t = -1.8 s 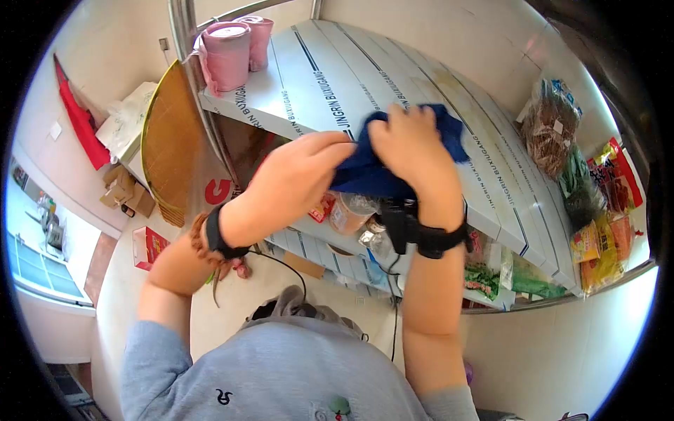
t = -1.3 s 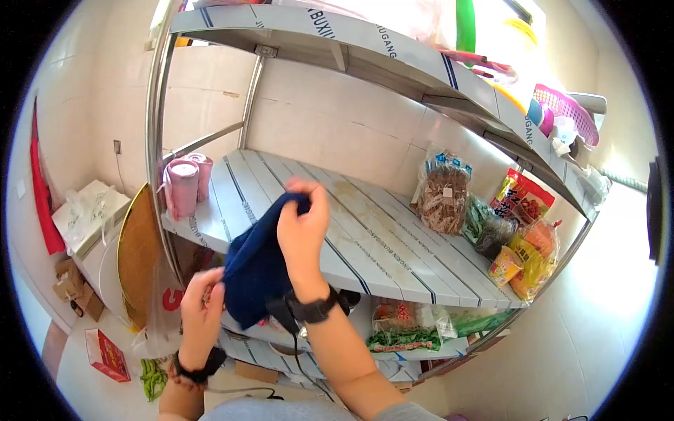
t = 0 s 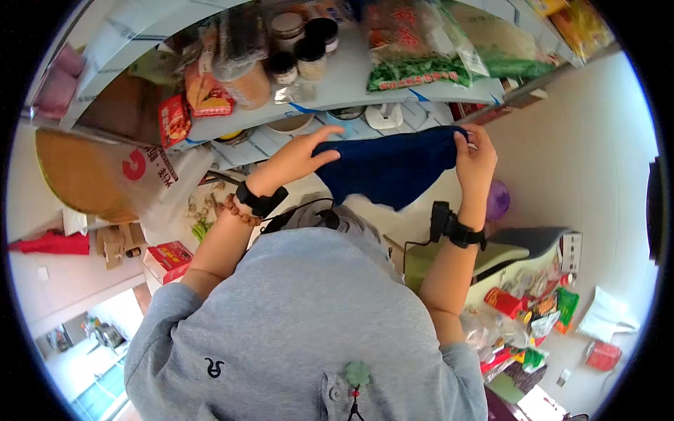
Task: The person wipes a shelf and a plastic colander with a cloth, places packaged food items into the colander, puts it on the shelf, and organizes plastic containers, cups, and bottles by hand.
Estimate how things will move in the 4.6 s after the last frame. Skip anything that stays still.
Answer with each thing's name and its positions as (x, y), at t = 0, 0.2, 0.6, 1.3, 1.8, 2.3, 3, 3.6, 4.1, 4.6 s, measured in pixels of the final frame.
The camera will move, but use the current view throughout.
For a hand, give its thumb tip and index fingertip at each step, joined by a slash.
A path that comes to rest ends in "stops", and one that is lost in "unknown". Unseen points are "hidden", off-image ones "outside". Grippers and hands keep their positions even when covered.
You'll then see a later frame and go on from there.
dark blue cloth: (390, 166) (430, 171) (426, 218) (448, 330) (465, 324) (452, 368) (379, 405) outside (394, 406) (393, 383)
purple plastic colander: hidden hidden (427, 400) (427, 400) (427, 400) (427, 400) (427, 400) (432, 408) (420, 396) (436, 377)
left hand: (338, 153)/(340, 134) (376, 174)/(367, 163) (424, 174)/(420, 169) (423, 367)/(432, 361) (482, 315)/(475, 327) (468, 363)/(463, 371) (423, 370)/(440, 382) (424, 397)/(426, 401) (412, 380)/(413, 382) (423, 361)/(426, 366)
right hand: (459, 134)/(463, 128) (469, 171)/(472, 164) (437, 235)/(454, 227) (428, 338)/(438, 324) (456, 323)/(467, 316) (439, 362)/(450, 371) (386, 414)/(385, 414) outside (437, 377)/(437, 378) (431, 377)/(433, 374)

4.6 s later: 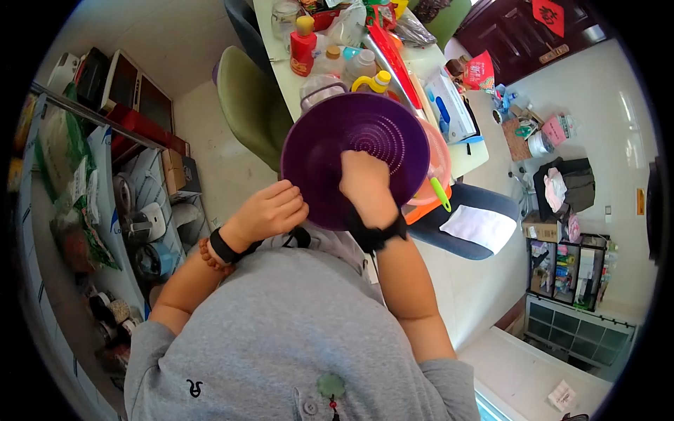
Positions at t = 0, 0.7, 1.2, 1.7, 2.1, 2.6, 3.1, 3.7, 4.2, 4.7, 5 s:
dark blue cloth: (356, 226) (434, 180) (356, 185) (220, 223) (149, 282) (191, 353) (166, 361) (172, 346) (168, 334) (227, 362) (228, 359)
purple plastic colander: (355, 158) (310, 141) (290, 186) (209, 262) (203, 297) (184, 347) (165, 348) (173, 360) (170, 360) (175, 353) (204, 315)
left hand: (296, 210)/(301, 206) (268, 205)/(272, 201) (231, 259)/(200, 221) (166, 298)/(158, 269) (170, 339)/(158, 316) (162, 381)/(147, 359) (153, 387)/(135, 372) (160, 391)/(141, 378) (165, 397)/(142, 385) (168, 388)/(152, 388) (172, 351)/(152, 347)
right hand: (351, 169)/(349, 165) (463, 130)/(474, 135) (333, 142)/(330, 130) (212, 209)/(219, 168) (152, 295)/(146, 270) (222, 364)/(219, 373) (173, 386)/(156, 379) (178, 342)/(165, 343) (184, 338)/(173, 341) (226, 357)/(214, 360) (219, 358)/(205, 359)

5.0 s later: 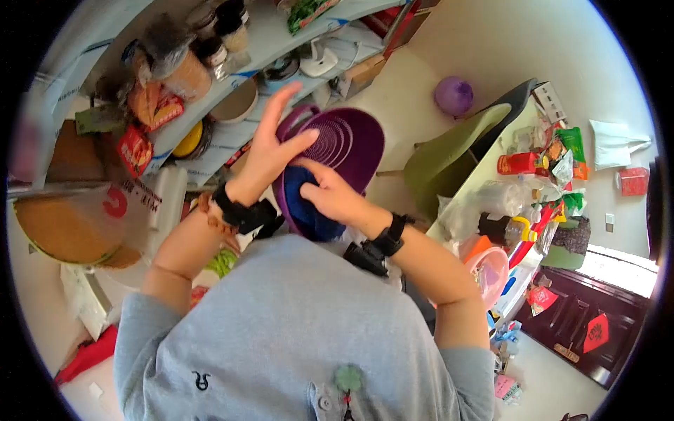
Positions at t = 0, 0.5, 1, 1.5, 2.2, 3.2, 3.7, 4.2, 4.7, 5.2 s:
dark blue cloth: (305, 205) (322, 188) (335, 188) (285, 141) (363, 94) (298, 124) (399, 134) (374, 151) (356, 125) (414, 109)
purple plastic colander: (335, 158) (337, 158) (324, 127) (308, 114) (264, 115) (289, 134) (265, 115) (308, 111) (311, 118) (317, 111)
left hand: (308, 126)/(301, 92) (292, 146)/(308, 110) (264, 141)/(273, 93) (256, 144)/(263, 107) (199, 153)/(179, 116) (230, 142)/(225, 92) (194, 141)/(174, 102) (295, 179)/(266, 113) (317, 171)/(310, 142) (311, 161)/(300, 135)
right hand: (301, 192)/(282, 171) (311, 158)/(293, 142) (325, 151)/(313, 127) (294, 147)/(290, 123) (366, 111)/(355, 93) (329, 144)/(312, 128) (418, 109)/(404, 104) (359, 120)/(363, 114) (383, 105)/(357, 100) (441, 77)/(427, 52)

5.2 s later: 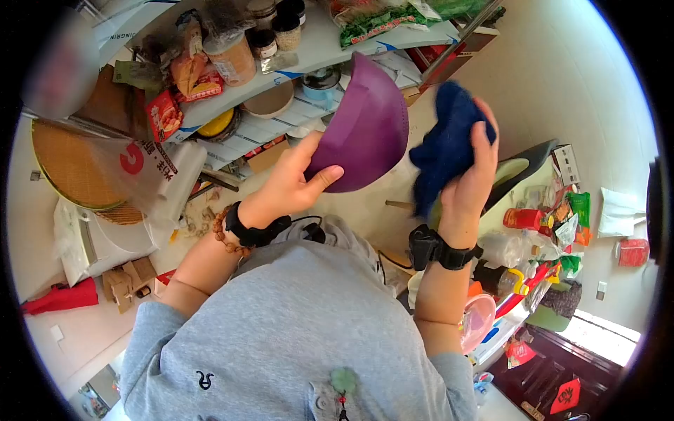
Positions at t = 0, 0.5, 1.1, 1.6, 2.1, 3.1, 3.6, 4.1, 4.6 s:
dark blue cloth: (447, 145) (329, 138) (325, 131) (323, 161) (279, 107) (268, 138) (346, 147) (333, 159) (366, 144)
purple plastic colander: (360, 126) (341, 103) (309, 96) (304, 92) (283, 91) (251, 163) (282, 149) (273, 115) (266, 92)
left hand: (345, 170)/(339, 144) (315, 151)/(317, 111) (259, 109)/(276, 104) (214, 108)/(249, 99) (195, 113)/(225, 96) (191, 183)/(217, 167) (204, 150)/(220, 155) (156, 139)/(193, 112) (171, 132)/(202, 107)
right hand: (477, 122)/(469, 96) (333, 163)/(334, 128) (298, 186)/(279, 177) (308, 196)/(289, 188) (276, 168)/(266, 126) (278, 121)/(287, 65) (371, 117)/(345, 117) (323, 240)/(319, 199) (389, 134)/(394, 104)

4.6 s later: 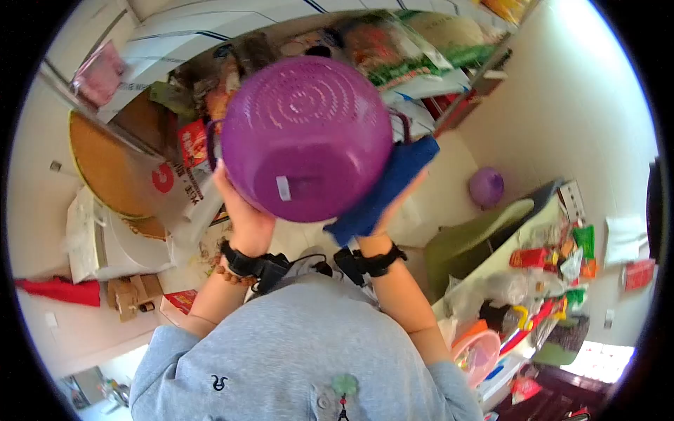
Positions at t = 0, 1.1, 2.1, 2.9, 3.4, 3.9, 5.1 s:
dark blue cloth: (384, 189) (337, 204) (88, 45) (204, 6) stops
purple plastic colander: (305, 139) (233, 182) (196, 205) (193, 187) (187, 186) (196, 182) (196, 181)
pink plastic roll: (95, 82) (95, 82) (95, 82) (88, 91) (72, 108) (197, 182) (121, 195)
pink plastic roll: (110, 61) (110, 61) (110, 61) (110, 61) (110, 61) (110, 61) (105, 81)
left hand: (220, 161)/(248, 144) (237, 249)/(213, 255) (167, 250)/(173, 219) (168, 232)/(166, 204) (165, 227)/(162, 202) (174, 224)/(169, 197) (174, 226)/(170, 200)
right hand: (405, 182)/(410, 156) (302, 151)/(302, 142) unknown

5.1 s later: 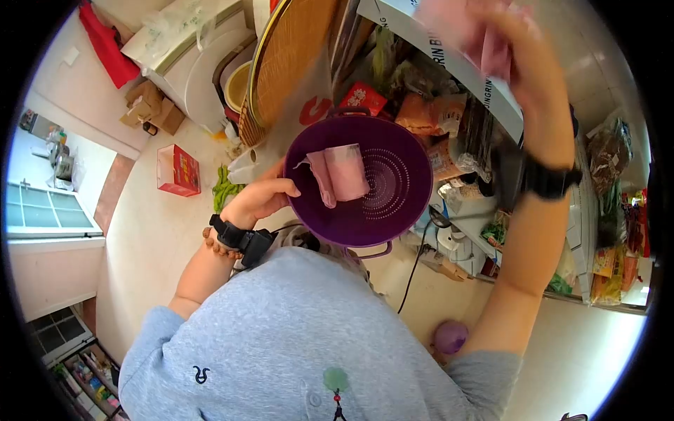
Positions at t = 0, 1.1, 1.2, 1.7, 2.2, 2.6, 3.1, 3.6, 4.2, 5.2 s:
purple plastic colander: (358, 181) (355, 171) (355, 171) (357, 166) (356, 170) (349, 164) (350, 157) (366, 180) (506, 85) outside
pink plastic roll: (479, 34) (358, 161) (358, 161) (358, 161) (358, 161) (358, 161) (358, 161) (358, 161) hidden hidden
orange food bag: (432, 114) (422, 114) (422, 114) (439, 109) (396, 142) (372, 159) (373, 157) (384, 185) stops
left hand: (296, 190)/(311, 153) (303, 178)/(313, 148) (301, 179)/(314, 151) (307, 173)/(317, 148) (306, 176)/(316, 149) (301, 181)/(306, 138) (292, 180)/(301, 140) (284, 190)/(303, 138) outside outside
right hand: (473, 19)/(467, 26) (448, 107)/(463, 98) (448, 103)/(464, 95) (471, 97)/(477, 92) (430, 141)/(435, 124) (381, 162)/(396, 142) (389, 147)/(398, 125) (435, 205)/(448, 171) (606, 137)/(588, 92) (557, 72)/(539, 62)

